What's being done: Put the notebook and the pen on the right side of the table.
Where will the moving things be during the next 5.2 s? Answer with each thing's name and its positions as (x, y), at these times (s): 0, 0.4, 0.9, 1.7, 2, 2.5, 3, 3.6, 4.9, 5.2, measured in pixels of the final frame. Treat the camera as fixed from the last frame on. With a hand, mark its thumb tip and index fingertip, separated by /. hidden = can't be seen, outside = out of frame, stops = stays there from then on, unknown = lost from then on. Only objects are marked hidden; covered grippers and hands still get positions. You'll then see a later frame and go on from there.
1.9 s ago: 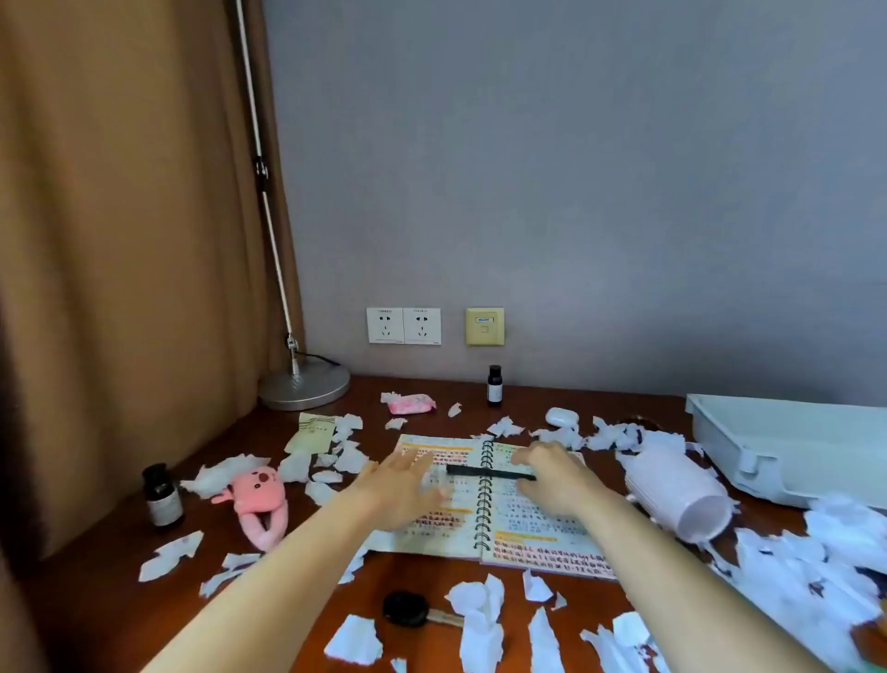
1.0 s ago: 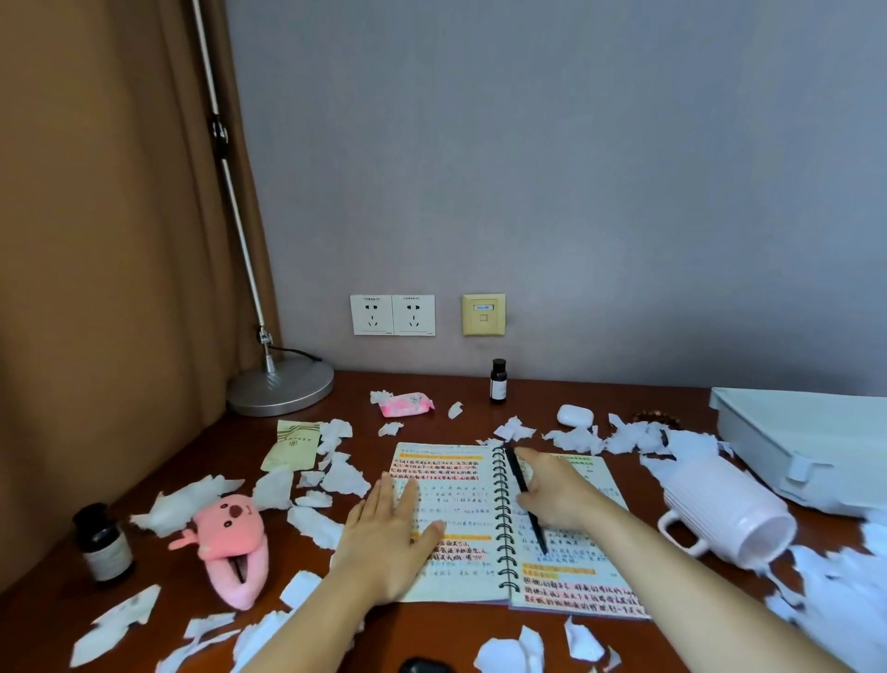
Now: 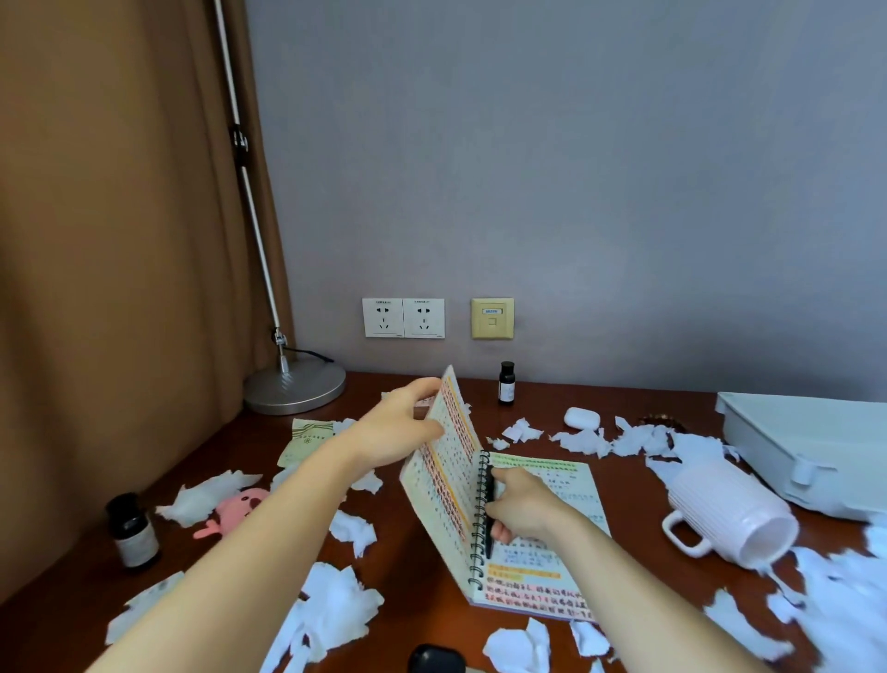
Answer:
spiral notebook: (499, 520) (504, 522) (508, 514) (502, 522) (515, 531) (520, 499) (608, 388) outside outside outside
left hand: (440, 425)/(447, 379) (479, 425)/(479, 375) (530, 486)/(511, 455) (490, 466)/(448, 446) (478, 470)/(445, 476) (516, 475)/(487, 447) (609, 369)/(570, 316) outside outside outside
right hand: (492, 508)/(487, 466) (497, 454)/(492, 458) (551, 478)/(539, 464) (512, 538)/(535, 475) (503, 526)/(537, 474) (514, 466)/(541, 447) (634, 354)/(655, 314) outside outside outside

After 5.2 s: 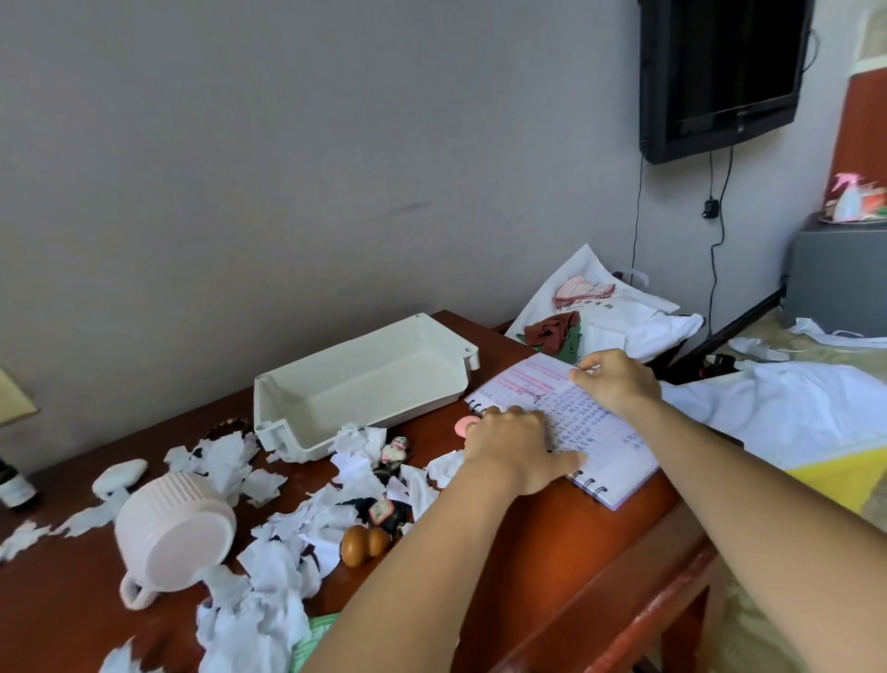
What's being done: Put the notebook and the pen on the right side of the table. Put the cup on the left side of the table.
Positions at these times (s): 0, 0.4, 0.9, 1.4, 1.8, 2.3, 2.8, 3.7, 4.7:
spiral notebook: (571, 423) (567, 425) (541, 398) stops
pale pink ribbed mug: (175, 534) (175, 534) (175, 534) (175, 531) (210, 524) (194, 523) (128, 577) outside outside
left hand: (582, 449)/(532, 437) (566, 429)/(533, 434) (390, 468)/(381, 437) (90, 641)/(107, 620) (109, 602)/(114, 567) (103, 555)/(126, 570) (19, 605)/(19, 611) outside unknown
right hand: (572, 368)/(580, 367) (557, 379)/(557, 367) (396, 400)/(394, 394) (138, 522)/(148, 483) (125, 549)/(132, 478) (98, 539)/(121, 499) (52, 611)/(89, 552) outside outside

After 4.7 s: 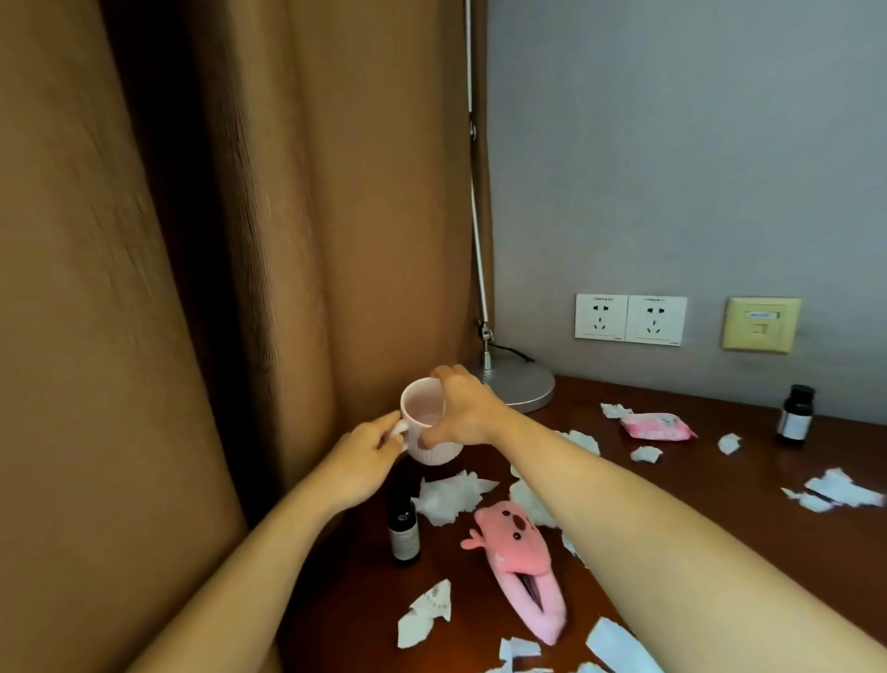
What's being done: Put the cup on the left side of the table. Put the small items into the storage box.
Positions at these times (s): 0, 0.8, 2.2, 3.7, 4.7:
pale pink ribbed mug: (431, 420) (431, 449) (432, 447) (432, 447) hidden
pink plush hair clip: (520, 562) (520, 562) (517, 533) outside outside
dark bottle with white label: (403, 530) (403, 530) (424, 540) outside outside
left hand: (403, 429)/(417, 406) (409, 442)/(423, 431) (431, 521)/(435, 493) outside outside
right hand: (415, 447)/(429, 384) (427, 452)/(430, 396) (507, 537)/(480, 461) outside outside

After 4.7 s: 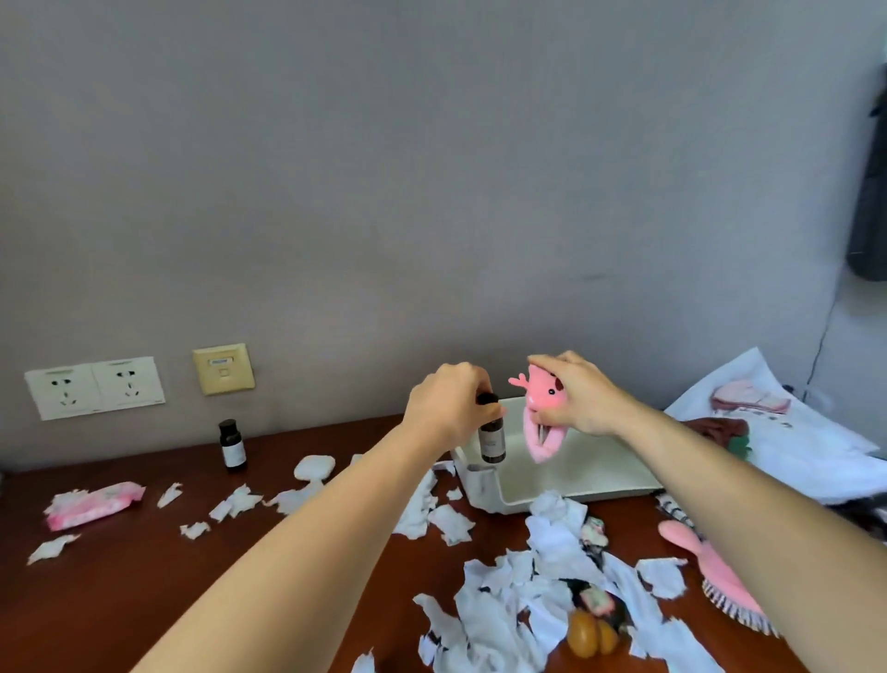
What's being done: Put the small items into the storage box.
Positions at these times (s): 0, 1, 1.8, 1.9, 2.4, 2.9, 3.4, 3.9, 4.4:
pink plush hair clip: (543, 411) (515, 470) stops
dark bottle with white label: (491, 429) (489, 464) stops
green sachet: outside outside outside outside outside outside outside (589, 619) (584, 440)
small cream heart-shaped case: outside outside outside outside outside outside outside outside (519, 456)
left hand: (500, 402)/(485, 397) (499, 438)/(480, 445) (494, 590)/(490, 541) (487, 668)/(487, 598) outside outside outside outside/(435, 653) (535, 472)/(517, 442)
right hand: (528, 414)/(526, 364) (516, 470)/(499, 421) (539, 620)/(502, 544) outside/(505, 612) outside outside outside (597, 641)/(586, 646) (593, 435)/(577, 400)

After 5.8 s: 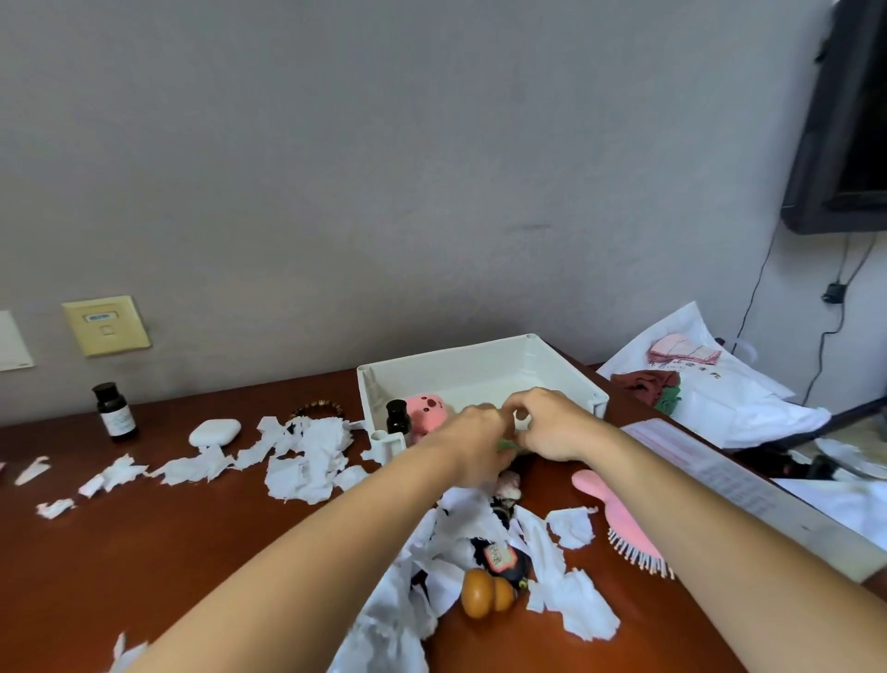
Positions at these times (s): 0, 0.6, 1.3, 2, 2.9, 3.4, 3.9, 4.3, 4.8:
keys with gourd keychain: (495, 572) (488, 562) (497, 578) (483, 551) (480, 378) (492, 421) (470, 418) stops
pink bunny hairbrush: (631, 525) (631, 525) (631, 516) (627, 473) (536, 390) (528, 412) (537, 411) stops
left hand: (510, 447)/(509, 428) (400, 544)/(417, 516) (490, 517)/(510, 497) (465, 455)/(471, 459) (465, 334)/(464, 332) (461, 391)/(468, 388) (426, 381)/(428, 377) (248, 425)/(254, 424) (91, 498)/(101, 485)
right hand: (516, 433)/(498, 417) (487, 538)/(474, 511) (606, 527)/(597, 463) (603, 492)/(615, 465) (515, 399)/(533, 379) (512, 418)/(520, 400) (474, 386)/(471, 369) (340, 418)/(334, 404) (245, 457)/(251, 436)

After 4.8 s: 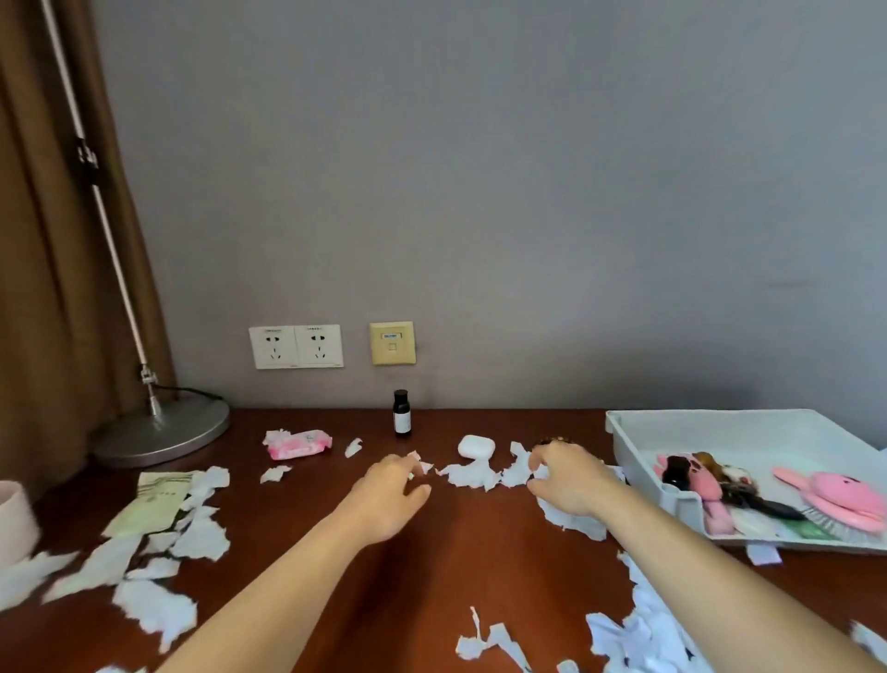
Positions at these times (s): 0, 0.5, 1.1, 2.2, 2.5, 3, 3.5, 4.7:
white earbud case: (475, 447) (475, 447) (474, 452) (542, 420) (678, 423) (768, 438) (744, 441) (760, 452)
brown bead bracelet: (554, 443) hidden hidden (637, 413) (756, 418) (814, 437) (771, 467) (808, 476)
left hand: (429, 484)/(424, 473) (454, 443)/(453, 423) (479, 467)/(472, 440) (544, 399)/(538, 396) (681, 403)/(665, 399) (764, 422)/(749, 419) (740, 437)/(724, 435) (690, 402)/(674, 408)
right hand: (531, 478)/(526, 459) (545, 438)/(539, 432) (557, 439)/(539, 441) (630, 373)/(616, 375) (754, 372)/(739, 376) (831, 402)/(804, 402) (790, 433)/(765, 427) (758, 410)/(741, 414)

